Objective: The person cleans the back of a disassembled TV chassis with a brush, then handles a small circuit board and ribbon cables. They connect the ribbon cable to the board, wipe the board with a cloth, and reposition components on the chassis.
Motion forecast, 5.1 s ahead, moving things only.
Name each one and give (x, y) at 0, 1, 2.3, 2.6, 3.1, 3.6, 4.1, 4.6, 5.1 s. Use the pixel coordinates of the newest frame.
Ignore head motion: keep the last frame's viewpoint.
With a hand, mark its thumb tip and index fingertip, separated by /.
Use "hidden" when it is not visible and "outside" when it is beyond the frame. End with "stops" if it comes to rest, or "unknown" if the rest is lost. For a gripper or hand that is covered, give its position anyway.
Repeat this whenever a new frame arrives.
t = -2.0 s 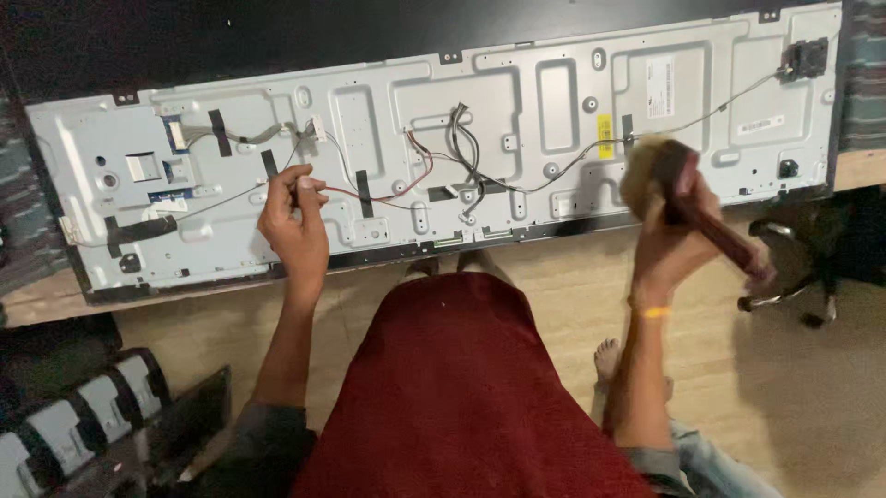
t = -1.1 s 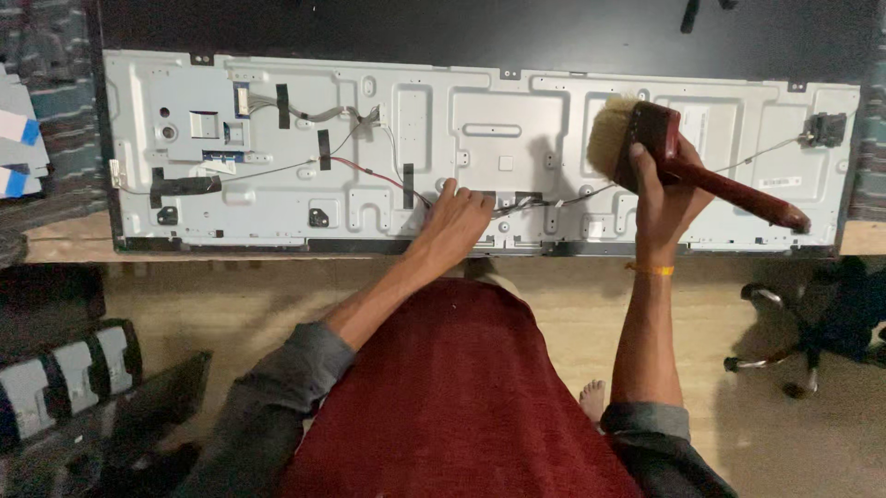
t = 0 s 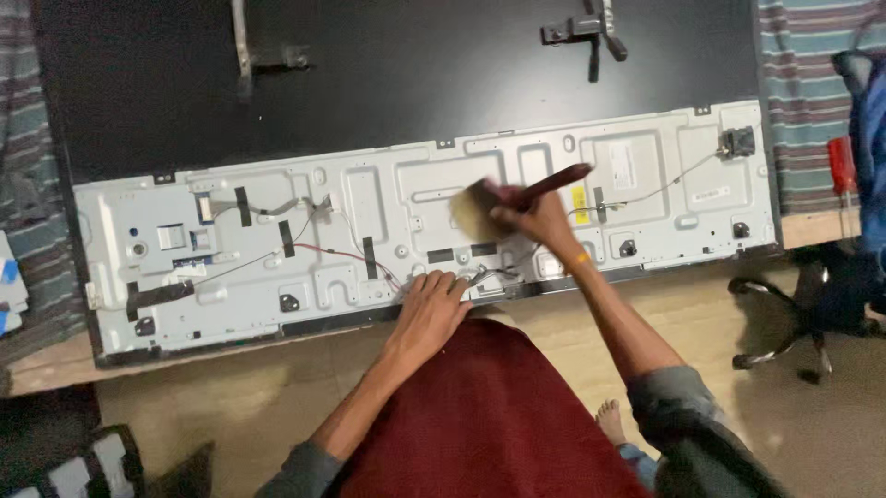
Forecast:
wide paintbrush with red handle: (501, 202) (638, 146) (777, 193) (809, 180) outside outside outside (779, 93) (787, 134)
black wire harness: (478, 277) (505, 273) (525, 270) (515, 258) (516, 278) (489, 271) stops
left hand: (464, 304)/(458, 284) (606, 230)/(596, 213) (694, 174)/(687, 173) (697, 163)/(686, 163) (692, 188)/(679, 179) (683, 185)/(673, 177) (638, 166)/(628, 159) (603, 202)/(594, 196) (572, 210)/(565, 204)
right hand: (515, 187)/(519, 174) (673, 137)/(681, 113) (786, 189)/(786, 161) (825, 183)/(819, 172) (865, 93)/(880, 83) (874, 229)/outside (885, 176)/outside (757, 133)/(760, 128) (768, 135)/(779, 140)

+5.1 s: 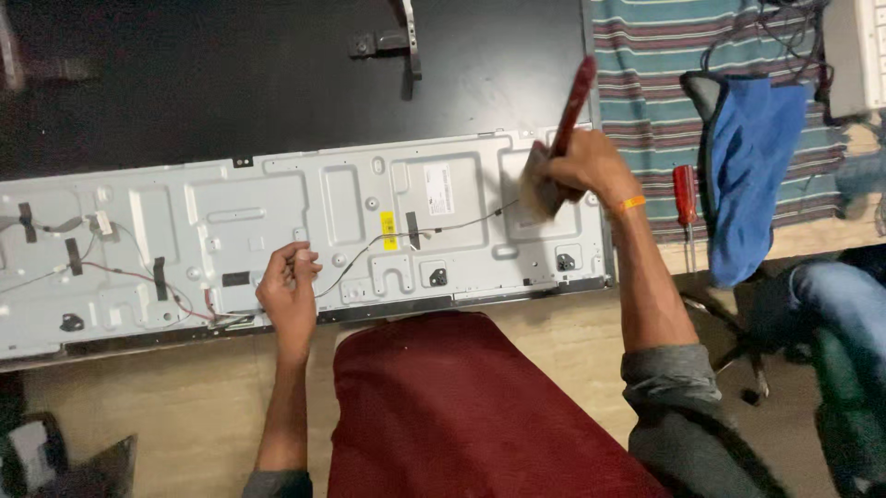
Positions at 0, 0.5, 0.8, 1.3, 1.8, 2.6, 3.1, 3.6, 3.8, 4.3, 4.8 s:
wide paintbrush with red handle: (551, 163) (463, 218) (479, 210) (426, 242) (338, 275) (261, 307) (47, 407) outside outside outside outside
left hand: (309, 255)/(310, 247) (298, 269)/(299, 258) (248, 281)/(250, 270) (139, 368)/(147, 354) (104, 397)/(115, 382) (66, 423)/(75, 408) (63, 452)/(69, 439) outside outside outside outside
right hand: (532, 164)/(547, 168) (457, 229)/(449, 209) (448, 242)/(442, 218) (382, 250)/(382, 239) (337, 283)/(344, 257) (233, 328)/(243, 294) (69, 404)/(38, 369) outside outside outside outside

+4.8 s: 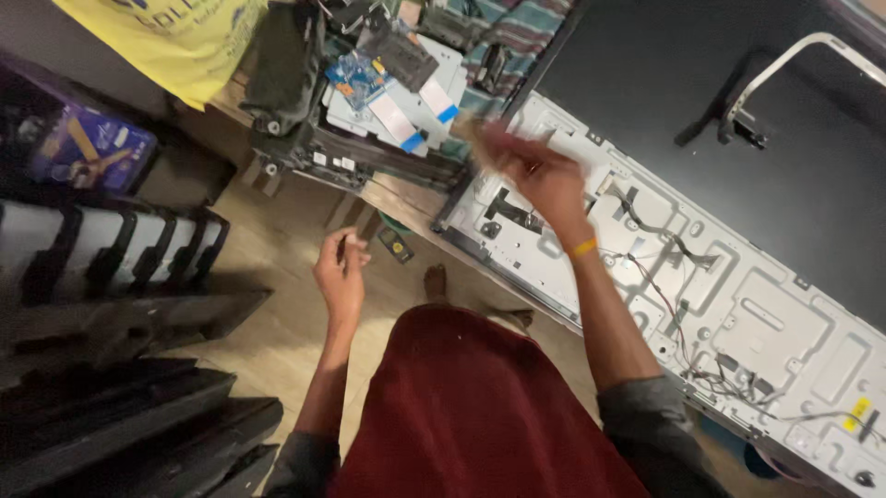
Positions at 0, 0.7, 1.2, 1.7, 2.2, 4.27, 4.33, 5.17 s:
wide paintbrush with red handle: (501, 145) (485, 229) (531, 292) (534, 286) (562, 257) (500, 290) (448, 271) (539, 264)
left hand: (351, 242)/(355, 235) (384, 251)/(384, 244) (490, 187)/(482, 185) (482, 175)/(477, 175) (481, 178)/(476, 177) (282, 256)/(283, 252) (290, 257)/(288, 250) (340, 264)/(344, 259)
right hand: (503, 176)/(499, 156) (470, 257)/(458, 228) (506, 312)/(502, 274) (503, 309)/(501, 267) (531, 264)/(536, 245) (480, 281)/(462, 257) (439, 300)/(434, 258) (497, 256)/(484, 226)

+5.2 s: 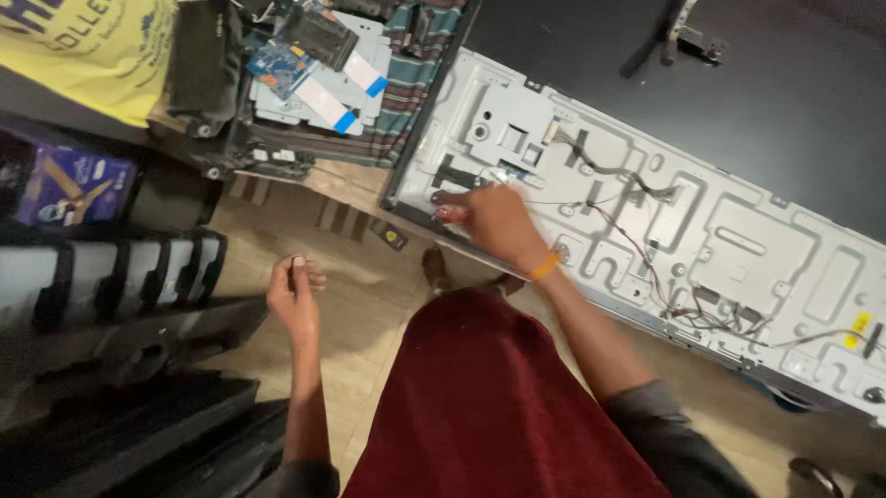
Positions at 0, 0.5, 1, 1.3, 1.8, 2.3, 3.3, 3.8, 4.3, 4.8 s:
wide paintbrush with red handle: (450, 213) (507, 256) (791, 166) (675, 65) (785, 121) (769, 72) (772, 114) stops
blue circuit board with ribbon cables: (282, 66) (282, 66) (282, 66) (282, 66) (282, 66) (282, 66) (252, 7) outside (328, 18) (487, 143)
left hand: (298, 263)/(303, 257) (355, 237)/(360, 230) (432, 227)/(434, 225) (441, 251)/(440, 243) (483, 250)/(478, 241) (486, 264)/(481, 256) (287, 48)/(236, 14) (224, 13)/(205, 12) (330, 82)/(325, 74) (459, 165)/(472, 167)
right hand: (433, 216)/(414, 189) (504, 258)/(505, 233) (763, 147)/(801, 122) (718, 43)/(719, 43) (816, 116)/(815, 111) (807, 83)/(795, 83) (529, 157)/(530, 148) (500, 163)/(500, 154) (473, 127)/(476, 97) (534, 182)/(536, 155)

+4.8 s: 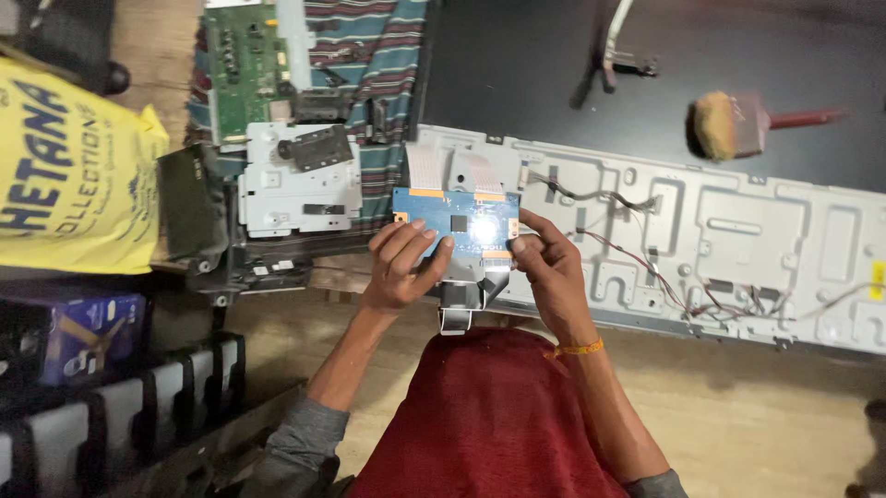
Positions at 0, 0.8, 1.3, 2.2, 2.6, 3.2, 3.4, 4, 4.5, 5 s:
blue circuit board with ribbon cables: (457, 224) outside outside outside outside (804, 301) (820, 279) (820, 278) (811, 274) (825, 272)
black wire harness: (737, 313) (737, 313) (737, 313) (737, 313) (779, 295) (820, 241) (841, 257) (823, 258) stops
left hand: (441, 241)/(452, 244) (800, 308)/(829, 301) outside outside (754, 293)/(764, 283) (805, 242)/(815, 229) (836, 269)/(845, 249) (759, 345)/(741, 340) (756, 336)/(752, 336) (777, 325)/(772, 327)
right hand: (515, 243)/(512, 214) (853, 341)/(873, 325) outside outside outside (834, 296)/(807, 294) (840, 270)/(822, 269) (814, 335)/(822, 312) (786, 330)/(783, 298) (792, 317)/(792, 304)

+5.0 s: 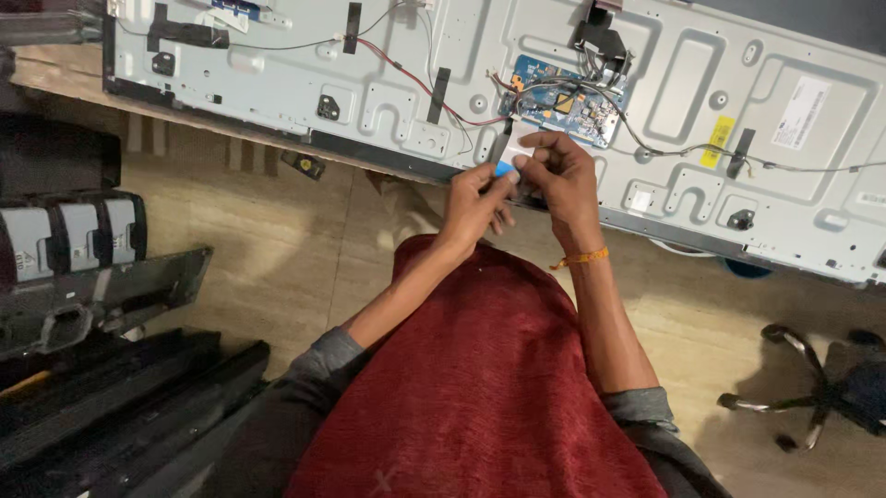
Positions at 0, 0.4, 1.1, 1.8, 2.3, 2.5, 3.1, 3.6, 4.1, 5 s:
blue circuit board with ribbon cables: (563, 101) (562, 102) (567, 90) (567, 102) (566, 97) (568, 95) (565, 98) (566, 103) (585, 112) (567, 218)
left hand: (508, 172)/(514, 178) (510, 174)/(510, 188) (496, 197)/(493, 181) (493, 174)/(500, 145) (520, 131)/(512, 138) (522, 132)/(512, 136) (518, 130)/(507, 137) (509, 124)/(510, 115) (550, 87)/(538, 96) (552, 101)/(542, 108)
right hand: (517, 160)/(523, 144) (518, 155)/(526, 146) (523, 156)/(528, 147) (534, 161)/(525, 147) (538, 135)/(532, 152) (537, 136)/(528, 151) (534, 135)/(528, 151) (605, 177)/(611, 145) (594, 182)/(593, 154) (641, 160)/(630, 176)

